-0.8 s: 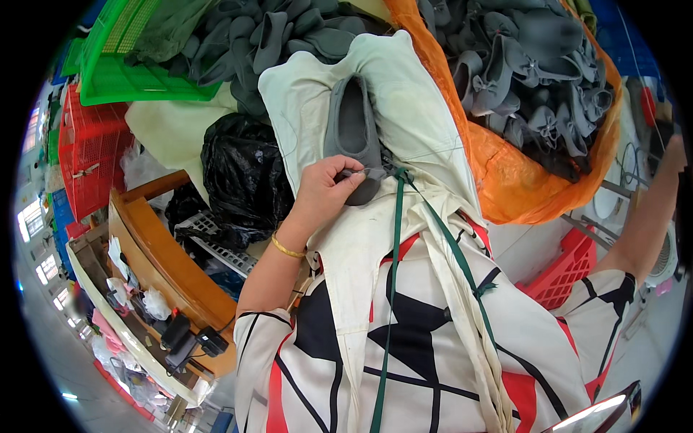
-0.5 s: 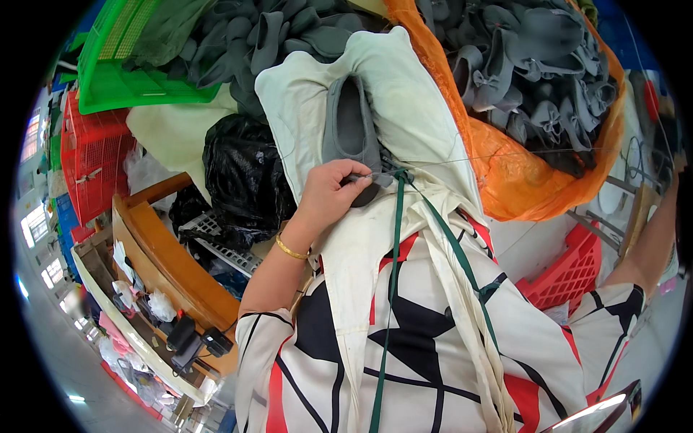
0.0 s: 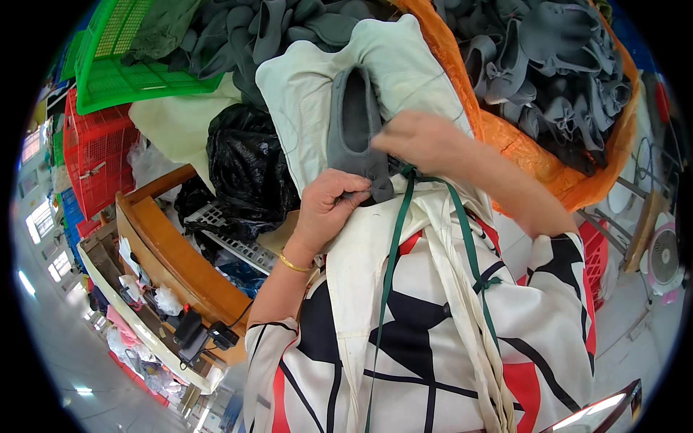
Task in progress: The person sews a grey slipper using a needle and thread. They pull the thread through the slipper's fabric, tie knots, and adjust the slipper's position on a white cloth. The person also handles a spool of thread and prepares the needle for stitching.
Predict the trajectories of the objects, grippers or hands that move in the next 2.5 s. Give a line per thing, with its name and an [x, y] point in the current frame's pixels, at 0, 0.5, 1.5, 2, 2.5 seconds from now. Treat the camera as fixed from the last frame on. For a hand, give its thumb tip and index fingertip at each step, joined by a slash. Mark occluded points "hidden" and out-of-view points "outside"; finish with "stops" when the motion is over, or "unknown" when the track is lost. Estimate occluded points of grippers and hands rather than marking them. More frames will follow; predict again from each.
sewing needle with grey thread: [374, 140] [384, 110] [391, 143] [369, 149] [465, 139]
right hand: [400, 152]/[385, 146] [402, 122]/[397, 112] [398, 150]/[406, 144] [390, 143]/[399, 162] [468, 137]/[471, 133]

